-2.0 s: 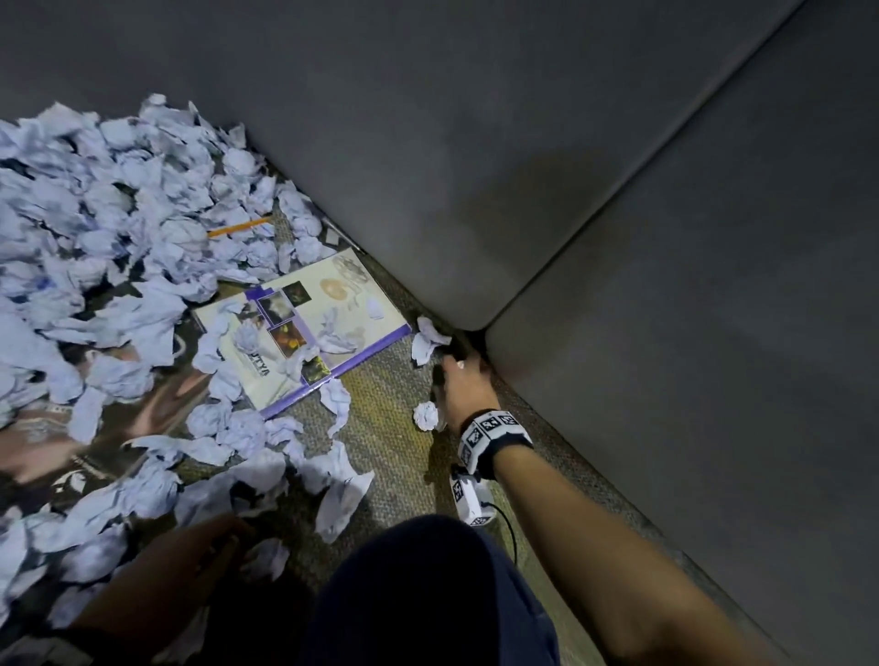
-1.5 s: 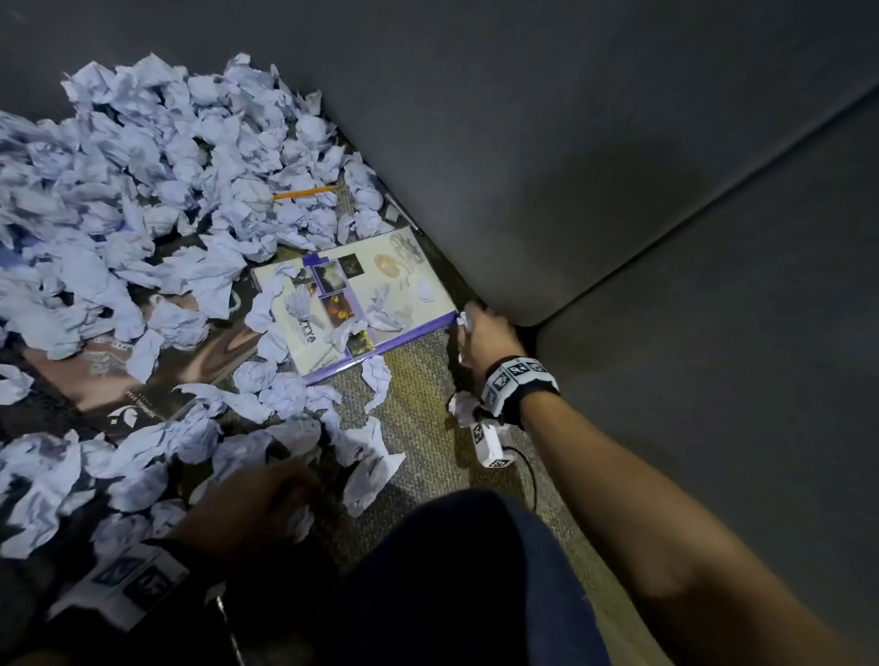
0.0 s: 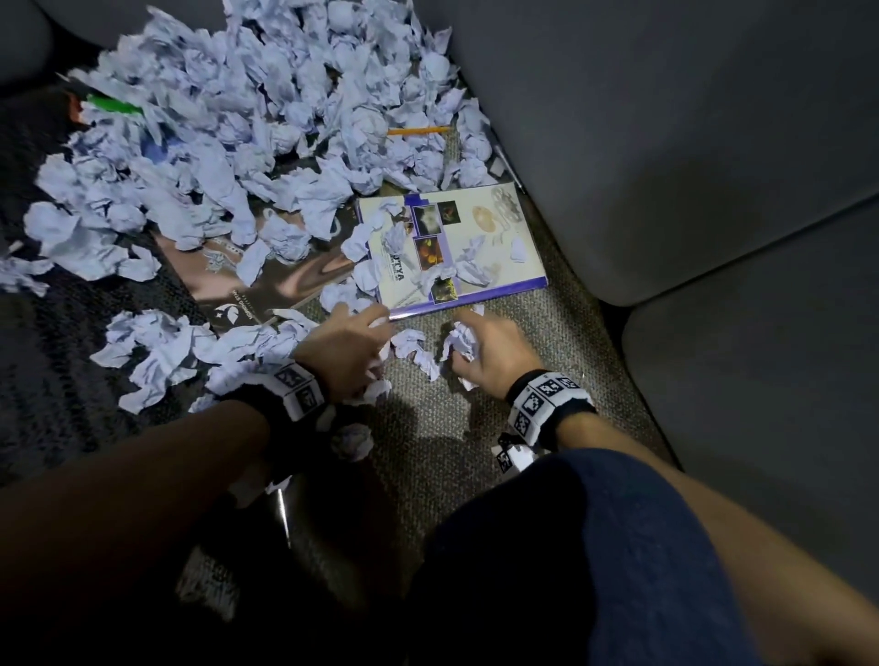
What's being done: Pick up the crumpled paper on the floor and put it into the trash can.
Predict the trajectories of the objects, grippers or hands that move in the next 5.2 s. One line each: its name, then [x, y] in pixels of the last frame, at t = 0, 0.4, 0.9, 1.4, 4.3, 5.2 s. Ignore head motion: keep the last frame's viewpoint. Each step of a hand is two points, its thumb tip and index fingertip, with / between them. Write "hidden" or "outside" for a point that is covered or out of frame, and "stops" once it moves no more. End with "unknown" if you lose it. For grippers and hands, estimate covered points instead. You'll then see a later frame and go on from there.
crumpled white paper bunch: [461, 342] [403, 352] [406, 354] [378, 312] hidden hidden
crumpled white paper bunch: [375, 371] [291, 342] [281, 350] [272, 338] hidden hidden
left hand: [366, 376]/[372, 355] [299, 354]/[309, 276] [254, 380]/[303, 305] [264, 365]/[299, 311] outside outside
right hand: [452, 359]/[453, 317] [412, 370]/[395, 319] [409, 377]/[400, 340] [368, 340]/[368, 288] outside outside

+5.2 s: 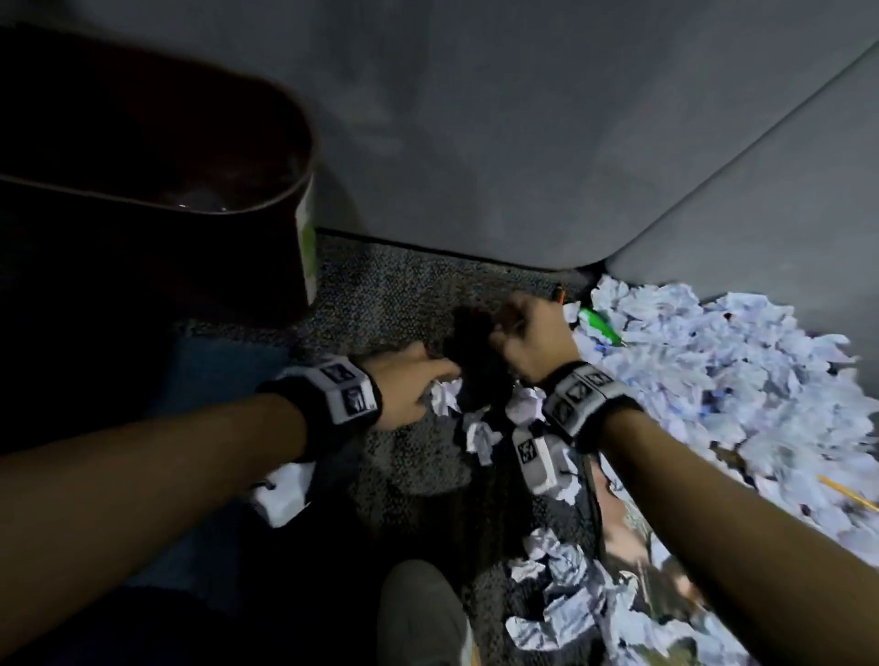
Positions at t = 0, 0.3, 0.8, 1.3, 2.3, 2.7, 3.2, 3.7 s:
crumpled white paper bunch: [479, 437] [479, 437] [498, 446] [560, 384] [540, 375] [544, 384] [509, 405] [492, 460]
crumpled white paper bunch: hidden [560, 456] [561, 461] [561, 475] [569, 454] [588, 440] [591, 393] [538, 394]
left hand: [426, 402]/[458, 373] [442, 404]/[464, 400] [480, 480]/[499, 436] [553, 418]/[565, 402] [519, 423]/[522, 409] [539, 415]/[562, 360] [508, 423]/[509, 403] [489, 466]/[496, 444]
right hand: [496, 336]/[504, 337] [602, 418]/[597, 398] [555, 438]/[549, 423] [550, 496]/[555, 470] [554, 474]/[563, 431] [561, 433]/[590, 429] [581, 390]/[597, 381] [521, 412]/[540, 362]

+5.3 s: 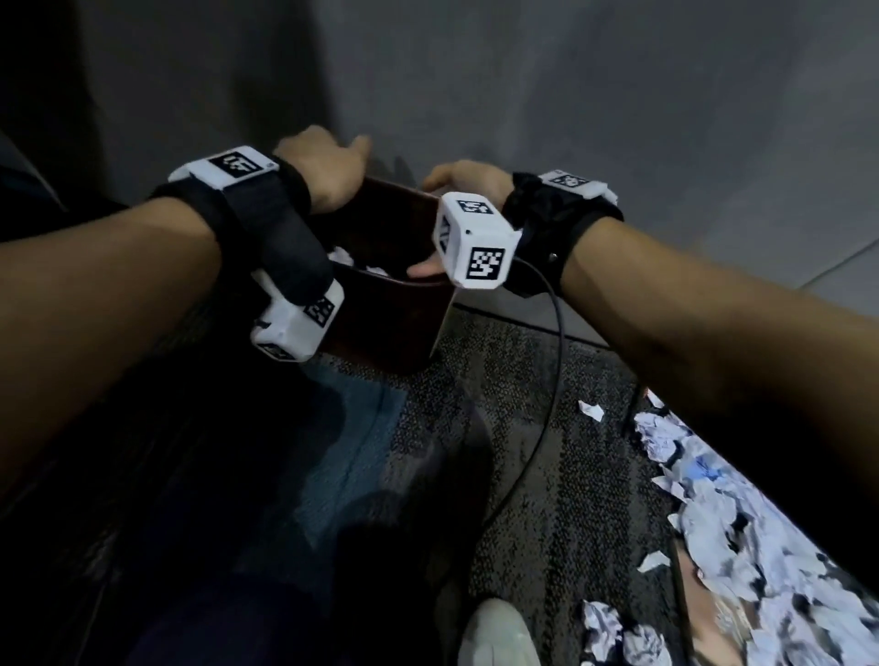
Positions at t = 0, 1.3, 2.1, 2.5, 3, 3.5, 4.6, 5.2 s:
crumpled white paper bunch: [602, 628] outside outside outside outside outside outside outside
left hand: [363, 132]/[338, 159] outside outside outside outside outside outside outside
right hand: [416, 193]/[416, 207] outside outside outside outside outside outside outside

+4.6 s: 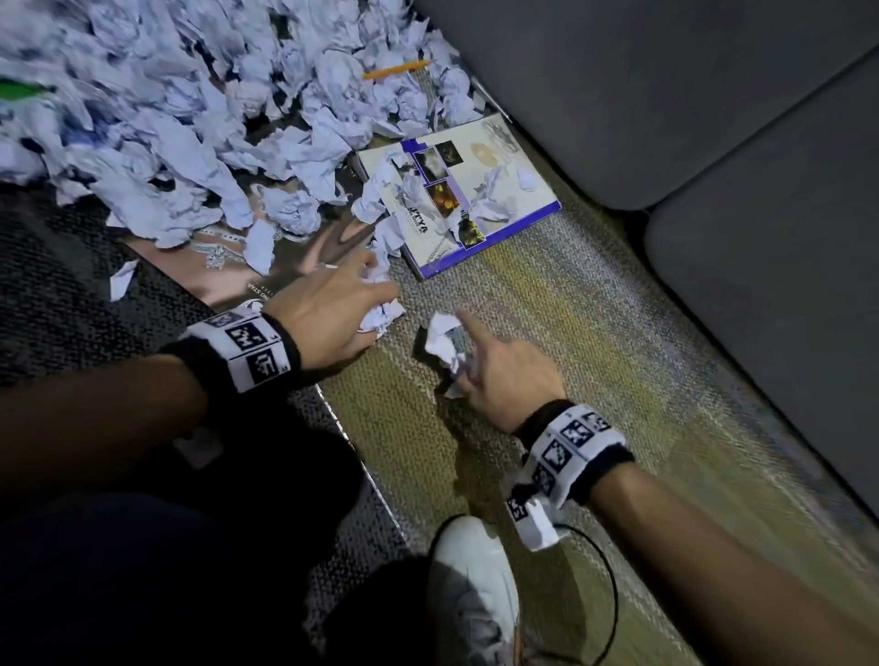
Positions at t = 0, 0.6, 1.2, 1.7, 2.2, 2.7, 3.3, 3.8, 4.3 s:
crumpled white paper bunch: [380, 313] [383, 294] [374, 310] [380, 283] [372, 278] [373, 277] [355, 294] [288, 228] [206, 184]
crumpled white paper bunch: [448, 346] [434, 355] [405, 354] [472, 205] [473, 189] [460, 182] [436, 191] [381, 201] [340, 181]
left hand: [372, 348]/[382, 309] [374, 315]/[389, 273] [376, 352]/[373, 314] [388, 300]/[386, 263] [372, 293]/[381, 250] [376, 297]/[385, 239] [357, 309]/[374, 254] [310, 246]/[282, 191] [221, 172]/[170, 119]
right hand: [456, 365]/[459, 316] [451, 378]/[457, 368] [425, 358]/[427, 354] [477, 219]/[481, 227] [479, 203]/[500, 164] [470, 200]/[476, 187] [435, 204]/[449, 202] [362, 226]/[389, 209] [337, 195]/[344, 183]

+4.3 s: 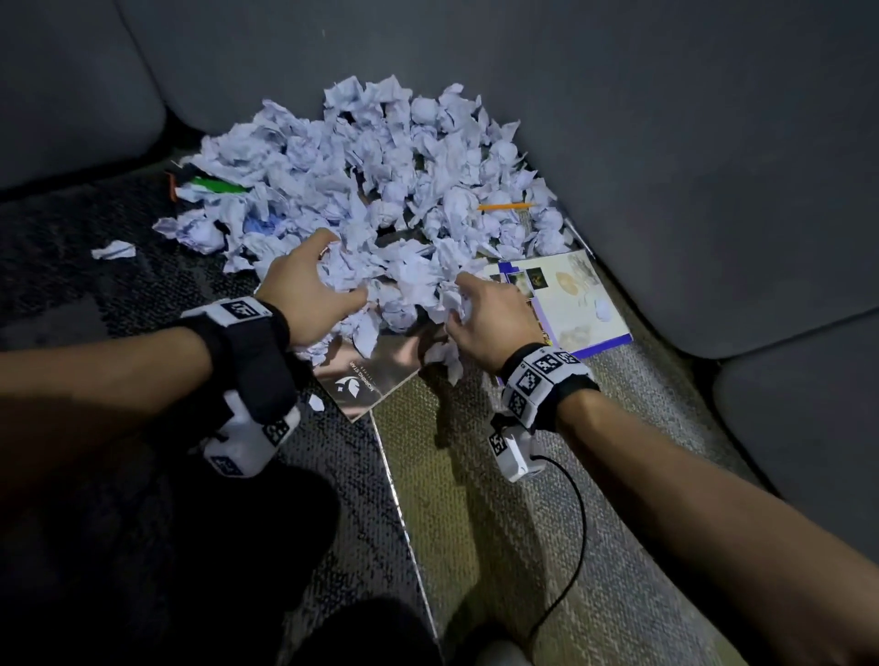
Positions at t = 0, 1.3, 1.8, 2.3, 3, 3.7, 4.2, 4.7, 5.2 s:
crumpled white paper bunch: [346, 282] hidden hidden outside hidden hidden hidden hidden hidden
crumpled white paper bunch: [450, 295] hidden hidden outside hidden hidden hidden hidden hidden
crumpled white paper bunch: hidden hidden hidden hidden hidden [406, 351] [365, 339] [342, 373] [321, 405]

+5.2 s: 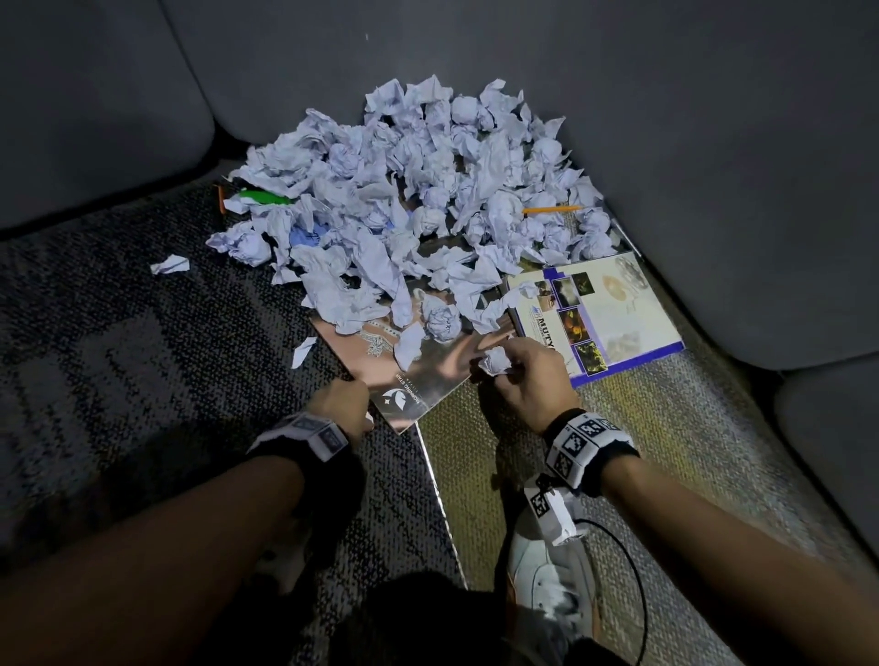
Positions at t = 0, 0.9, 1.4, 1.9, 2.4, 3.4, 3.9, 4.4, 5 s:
crumpled white paper bunch: [368, 416] hidden hidden [412, 333] [413, 346] [402, 312] [389, 273] [385, 278] [352, 242]
crumpled white paper bunch: [494, 361] [503, 362] [512, 343] [513, 320] [514, 297] [499, 307] [443, 294] [433, 287] [405, 263]
left hand: [364, 416]/[349, 401] [326, 348]/[295, 338] [327, 329]/[320, 339] [425, 321]/[397, 339] [397, 341]/[402, 340] [387, 305]/[403, 301] [419, 279]/[378, 254] [406, 288]/[378, 257] [372, 239]/[358, 252]
right hand: [502, 378]/[497, 363] [495, 385]/[514, 357] [523, 356]/[516, 353] [510, 347]/[515, 351] [530, 302]/[522, 292] [511, 294]/[514, 292] [405, 322]/[469, 278] [411, 312]/[459, 242] [398, 298]/[399, 248]

